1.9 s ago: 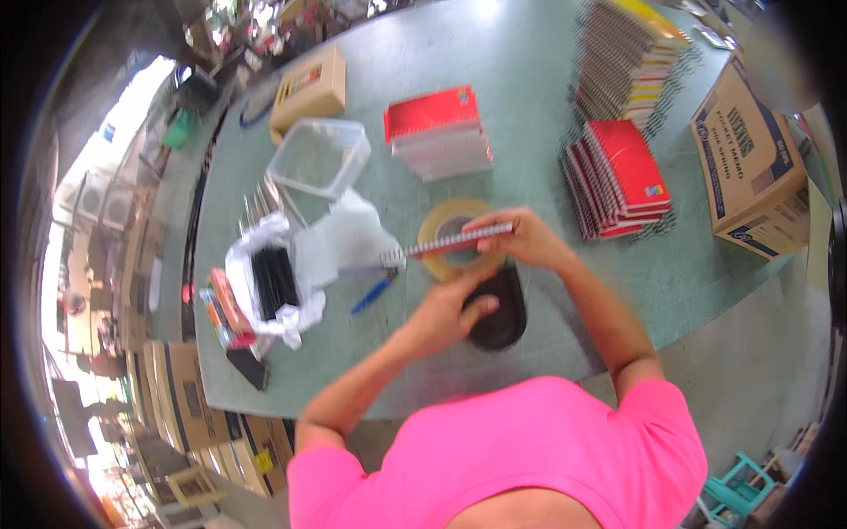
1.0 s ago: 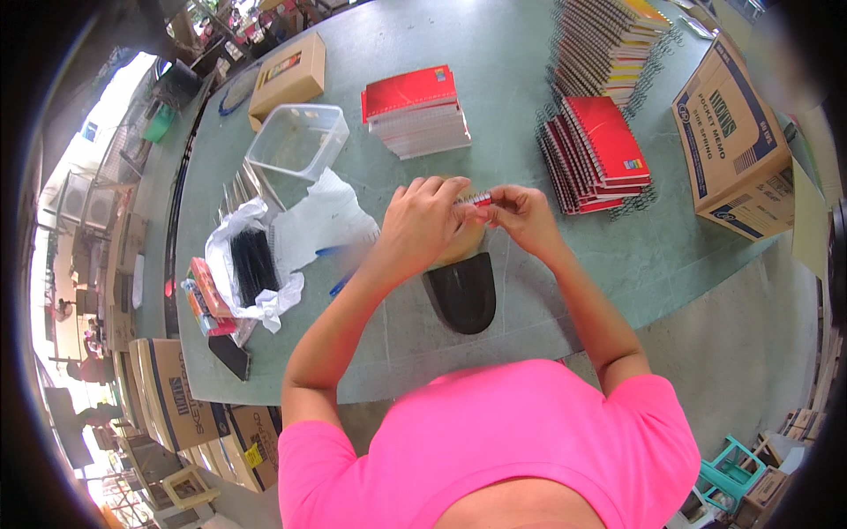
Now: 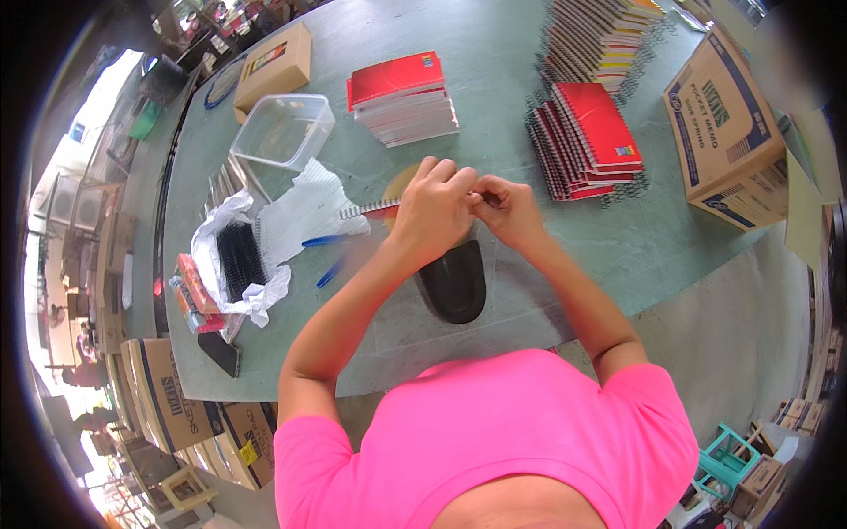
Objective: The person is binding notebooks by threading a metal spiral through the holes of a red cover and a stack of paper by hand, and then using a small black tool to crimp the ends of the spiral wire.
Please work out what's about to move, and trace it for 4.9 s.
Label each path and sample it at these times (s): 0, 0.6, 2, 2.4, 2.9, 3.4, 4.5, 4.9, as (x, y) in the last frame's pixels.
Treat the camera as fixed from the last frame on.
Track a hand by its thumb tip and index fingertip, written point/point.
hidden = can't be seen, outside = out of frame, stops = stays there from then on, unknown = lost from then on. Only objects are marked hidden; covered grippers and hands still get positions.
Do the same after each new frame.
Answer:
red pocket notebook: (413, 208) (579, 90) (603, 126) stops
red pocket notebook: (396, 78) (396, 78) (432, 192) (428, 192) (422, 192) (430, 189) (424, 186) (429, 182)
black wire spiral: hidden hidden hidden hidden hidden (271, 179) (353, 204) (350, 200)
left hand: (464, 197)/(466, 186) (487, 202)/(483, 164) (382, 198)/(383, 193) (275, 227)/(260, 233) (260, 213)/(255, 214) (292, 182)/(289, 169) (384, 190)/(374, 179) (379, 206)/(373, 195)
right hand: (465, 202)/(468, 197) (592, 80)/(585, 63) (453, 198)/(430, 175) (441, 188)/(432, 180) (425, 188)/(415, 170) (429, 173)/(417, 164) (418, 184)/(397, 180) (396, 185)/(394, 174)

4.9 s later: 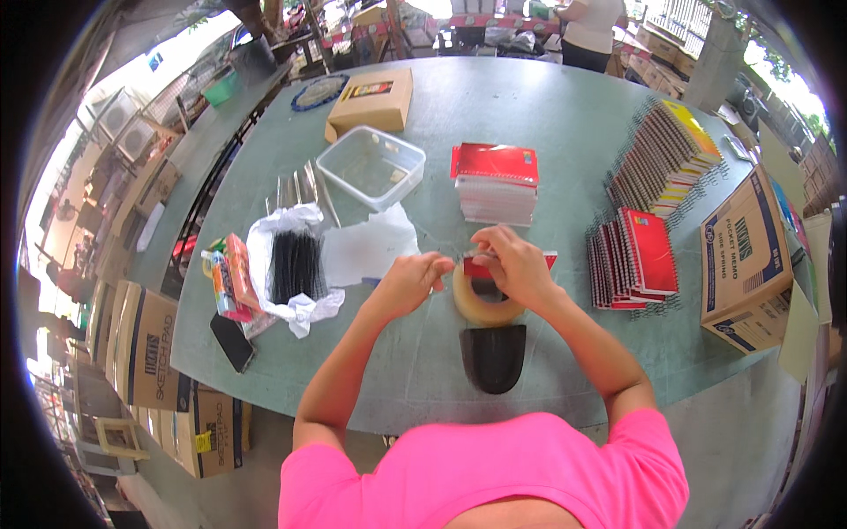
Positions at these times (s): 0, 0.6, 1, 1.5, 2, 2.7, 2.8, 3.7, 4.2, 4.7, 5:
red pocket notebook: (503, 264) (510, 270) (506, 262) (498, 256) (496, 260) (509, 266) (498, 262) (523, 270) (504, 270) (498, 277) (496, 275)
black rounded rubber tool: (492, 357) (492, 357) (505, 361) (499, 329) (472, 304) (469, 241) (489, 301) (493, 250) (503, 336) stops
black wire spiral: (447, 259) (436, 258) (430, 257) (430, 257) (433, 250) (448, 250) (450, 249) (453, 257) (454, 262) (463, 272) (468, 263)
left hand: (454, 271)/(448, 259) (467, 266)/(454, 254) (500, 359)/(492, 326) (486, 315)/(493, 287) (455, 283)/(471, 263) (460, 257)/(467, 224) (473, 280)/(486, 255) (481, 260)/(488, 230) (489, 279)/(498, 258) (491, 280)/(492, 260) (488, 274)/(488, 259)
right hand: (476, 258)/(477, 248) (476, 255)/(476, 246) (479, 256)/(476, 242) (512, 256)/(505, 244) (508, 256)/(502, 248) (509, 269)/(503, 255) (511, 268)/(503, 255) (511, 278)/(505, 263) (524, 274)/(522, 260) (507, 275)/(509, 266) (508, 272)/(505, 266)

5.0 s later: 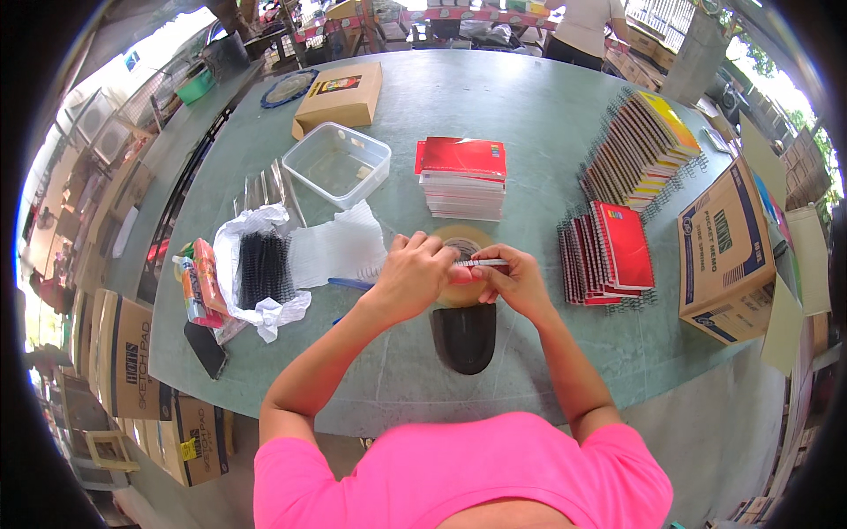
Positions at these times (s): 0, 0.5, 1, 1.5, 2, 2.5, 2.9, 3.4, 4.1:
red pocket notebook: (462, 272) (466, 270) (457, 269) (462, 269) (463, 271) (462, 270) (461, 274) (440, 267) (432, 268)
left hand: (454, 273)/(453, 257) (458, 264)/(458, 255) (447, 266)/(444, 248) (457, 270)/(448, 250) (460, 270)/(451, 250) (459, 265)/(454, 247) (462, 264)/(458, 253) (478, 266)/(482, 249) (483, 274)/(487, 262)

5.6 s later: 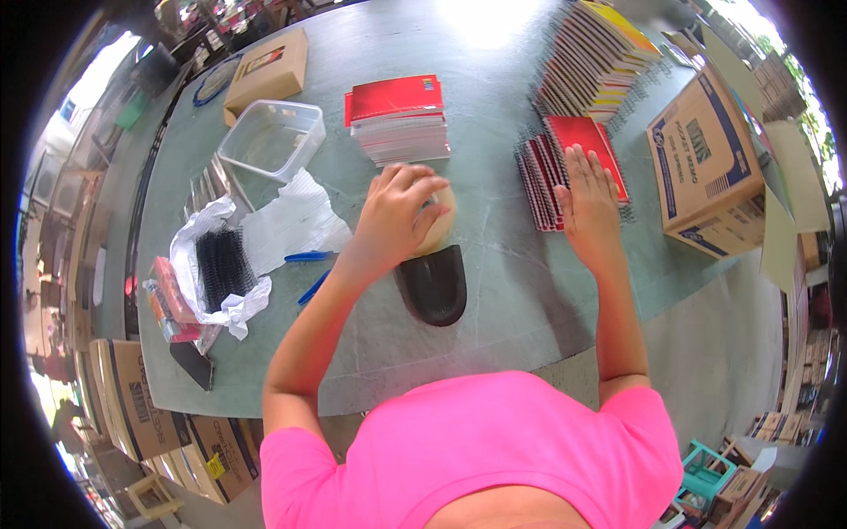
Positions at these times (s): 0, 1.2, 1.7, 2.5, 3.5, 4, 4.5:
red pocket notebook: (396, 98) (420, 206) (411, 197) (412, 206) (425, 205) stops
black wire spiral: hidden hidden (247, 241) (357, 231) (362, 215) (346, 218) (336, 214)
left hand: (435, 204)/(439, 179) (251, 241)/(241, 247) (242, 250)/(234, 248) (358, 253)/(349, 205) (361, 216)/(354, 208) (352, 220)/(347, 207) (391, 243)/(380, 233)
right hand: (558, 186)/(567, 150) (419, 215)/(408, 198) (403, 201)/(391, 192) (388, 213)/(378, 201) (393, 218)/(383, 209) (372, 215)/(374, 197) (377, 214)/(379, 200)

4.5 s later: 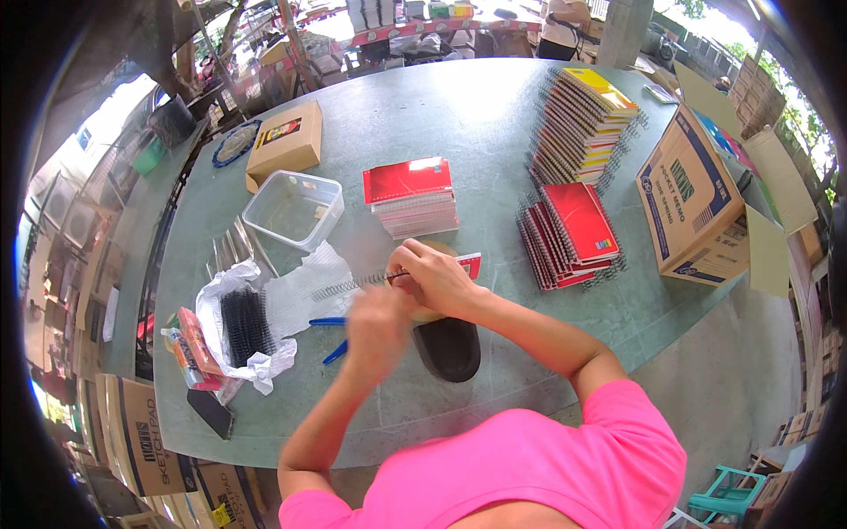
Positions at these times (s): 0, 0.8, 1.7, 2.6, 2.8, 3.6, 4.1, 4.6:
red pocket notebook: (438, 271) (420, 278) (448, 276) (453, 282) (424, 288) (432, 289) (437, 288) (432, 283)
black rounded rubber tool: (449, 348) (439, 352) (418, 304) (416, 287) (448, 353) (438, 354) stops
black wire spiral: (360, 283) (351, 295) (390, 273) (387, 271) (383, 285) (386, 283) (395, 283) (393, 280)
left hand: (410, 309)/(400, 300) (428, 345)/(409, 307) (393, 297)/(399, 266) (412, 294)/(409, 265) (449, 341)/(447, 317) (426, 284)/(420, 269) stops
right hand: (397, 284)/(399, 271) (434, 271)/(428, 261) (444, 279)/(436, 264) (449, 282)/(441, 270) stops

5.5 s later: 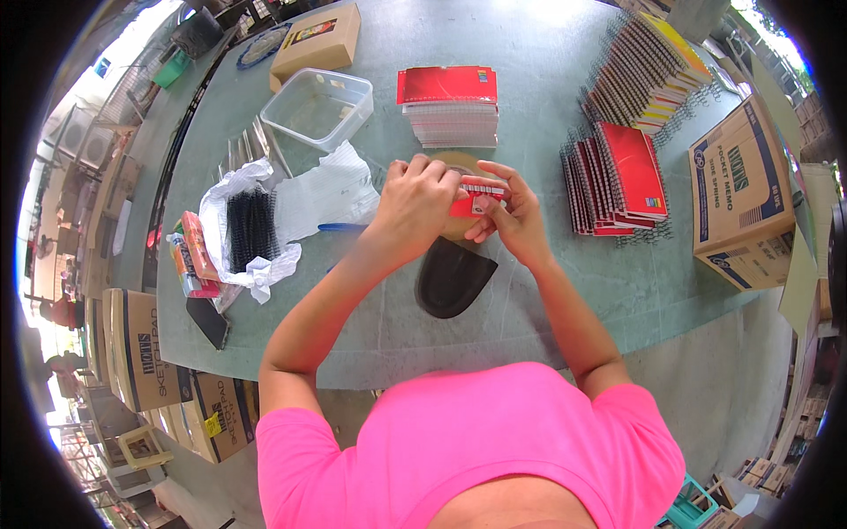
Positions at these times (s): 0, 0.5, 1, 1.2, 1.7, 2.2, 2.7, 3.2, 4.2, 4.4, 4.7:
red pocket notebook: (463, 200) (461, 202) (439, 196) (438, 193) (441, 203) (536, 162) (634, 172) (637, 175) (644, 170) stops
red pocket notebook: (449, 85) (449, 85) (449, 85) (449, 85) (449, 85) (449, 85) (449, 85) (449, 85) (463, 182) (466, 190) (470, 196)
left hand: (460, 200)/(451, 181) (470, 198)/(470, 178) (494, 208)/(496, 193) (491, 203)/(490, 187) (468, 202)/(473, 186) (537, 251)/(550, 219) (536, 204)/(538, 183) (585, 132)/(579, 124) (448, 201)/(443, 170) (455, 206)/(453, 193) (371, 198)/(361, 188)
right hand: (480, 195)/(473, 178) (486, 203)/(478, 198) (488, 204)/(481, 203) (487, 203)/(482, 201) (483, 213)/(484, 202) (550, 176)/(552, 144) (659, 170)/(653, 153) (664, 174)/(660, 157) (471, 187)/(478, 173) (463, 189)/(475, 168) (444, 204)/(443, 196)

